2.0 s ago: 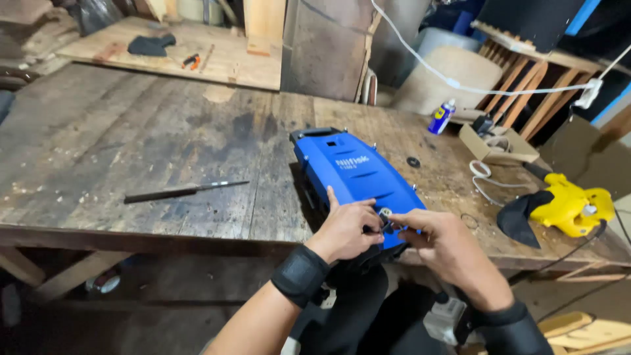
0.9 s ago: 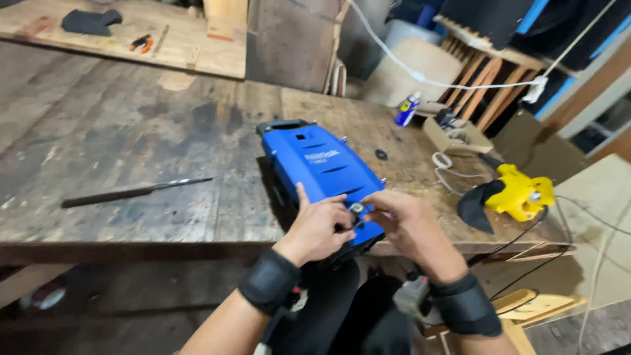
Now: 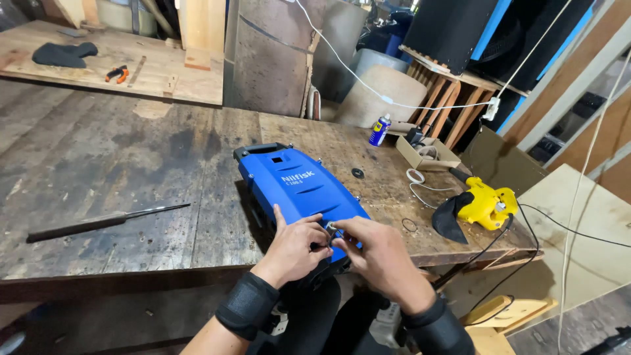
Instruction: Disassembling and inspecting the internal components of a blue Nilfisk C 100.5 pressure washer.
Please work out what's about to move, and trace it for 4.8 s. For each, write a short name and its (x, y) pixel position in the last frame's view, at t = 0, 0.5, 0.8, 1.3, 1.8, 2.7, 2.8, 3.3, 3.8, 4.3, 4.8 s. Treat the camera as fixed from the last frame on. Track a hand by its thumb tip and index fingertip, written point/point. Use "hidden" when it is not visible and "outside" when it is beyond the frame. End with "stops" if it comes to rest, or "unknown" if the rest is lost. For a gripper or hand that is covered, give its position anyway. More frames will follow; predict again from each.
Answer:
left hand: (330, 255)/(324, 253) (331, 256)/(330, 249) (329, 255)/(330, 249) (331, 257)/(324, 255) (330, 255)/(325, 255) (333, 261)/(326, 256) (332, 267)/(326, 256) (333, 269)/(326, 254) (332, 259)/(326, 254) stops
right hand: (336, 242)/(337, 226) (332, 241)/(340, 233) (326, 221)/(340, 229) (342, 239)/(334, 222) (337, 240)/(356, 248) (347, 244)/(336, 226) (346, 242)/(337, 228) (347, 244)/(339, 228) (323, 220)/(339, 229) (340, 222)/(348, 234) (335, 244)/(334, 227)

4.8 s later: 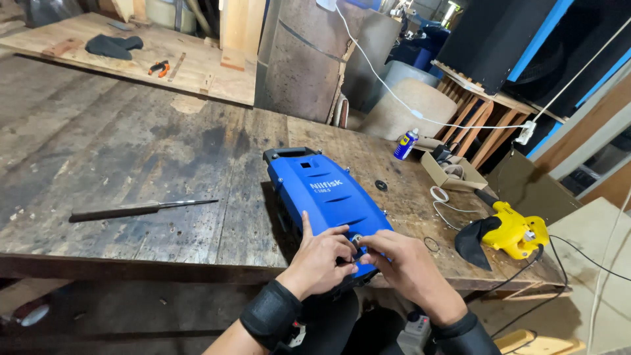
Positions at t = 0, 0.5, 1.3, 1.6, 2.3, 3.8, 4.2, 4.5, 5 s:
small metal hex key: (359, 250) (364, 247) (357, 255) (365, 253) (346, 246) (351, 251) (347, 245) (348, 242) (352, 247)
left hand: (354, 272)/(348, 268) (353, 290)/(354, 268) (296, 273)/(315, 246) (271, 248)/(295, 231) (335, 249)/(339, 245) (347, 260)/(341, 251) stops
right hand: (362, 261)/(362, 243) (372, 239)/(387, 252) (367, 252)/(366, 247) (377, 253)/(377, 247) (356, 242)/(355, 236) (348, 243)/(363, 242) (355, 248)/(351, 235) (355, 245)/(354, 234) (353, 234)/(351, 227)

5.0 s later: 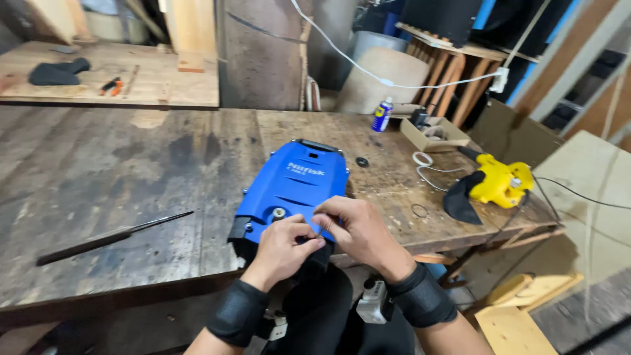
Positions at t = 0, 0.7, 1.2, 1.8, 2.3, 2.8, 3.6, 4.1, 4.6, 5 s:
right hand: (319, 219)/(317, 212) (332, 238)/(317, 222) (311, 210)/(321, 215) (315, 218)/(334, 228) (330, 227)/(321, 220) (321, 228)/(325, 222) (320, 224)/(317, 207) (320, 225)/(324, 223) (333, 235)/(319, 217) (341, 246)/(322, 222)

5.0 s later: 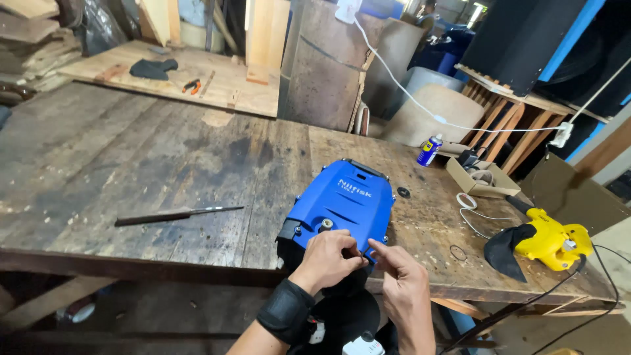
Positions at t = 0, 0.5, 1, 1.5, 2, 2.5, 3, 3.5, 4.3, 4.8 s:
small metal hex key: (367, 253) (366, 256) (370, 255) (374, 254) (381, 247) (369, 255) (365, 250) (364, 251) (362, 253) (361, 245)
right hand: (387, 268)/(372, 241) (385, 262)/(373, 242) (373, 232)/(379, 246) (378, 248)/(381, 244) (381, 248)/(386, 246) (380, 245)/(385, 263) (367, 240)/(369, 226) (363, 237)/(377, 251) (367, 252)/(370, 252) (357, 232)/(370, 239)

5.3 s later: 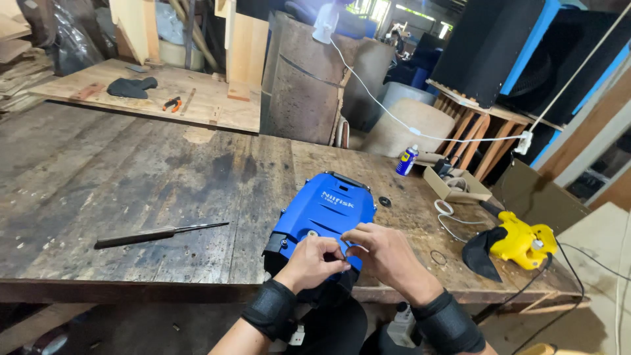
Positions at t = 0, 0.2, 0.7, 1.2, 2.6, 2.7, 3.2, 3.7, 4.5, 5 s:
blue Nilfisk pressure washer: (326, 222) (326, 222) (326, 222) (329, 220) (342, 239) (341, 239) (351, 234) stops
small metal hex key: (348, 248) (348, 250) (365, 247) (381, 245) (363, 247) (364, 244) (361, 244) (342, 233) (332, 231) hidden
left hand: (347, 267)/(339, 263) (347, 270)/(338, 265) (353, 260)/(348, 253) (358, 290)/(357, 240) (305, 307)/(352, 261) (305, 309)/(352, 262) (302, 272)/(333, 235) (337, 251)/(339, 240) (340, 241)/(338, 237) (333, 246)/(335, 239)
right hand: (350, 253)/(346, 241) (351, 256)/(347, 242) (349, 245)/(355, 240) (384, 236)/(387, 234) (374, 228)/(375, 229) (373, 225)/(373, 229) (374, 230)/(374, 233) (346, 234)/(346, 231) (334, 232)/(336, 229) (331, 230)/(339, 233)

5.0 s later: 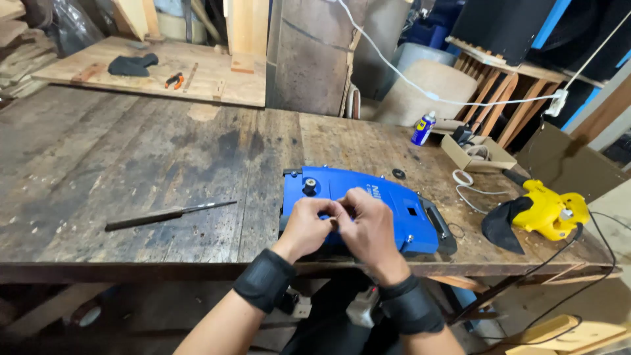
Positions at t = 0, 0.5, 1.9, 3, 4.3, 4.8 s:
left hand: (338, 221)/(340, 213) (343, 225)/(340, 218) (342, 221)/(343, 218) (339, 221)/(338, 228) (341, 221)/(343, 217) (338, 220)/(341, 221)
right hand: (334, 204)/(342, 207) (334, 203)/(332, 196) (348, 219)/(351, 214) (356, 206)/(354, 202) (332, 199)/(331, 200) (350, 208)/(348, 199)

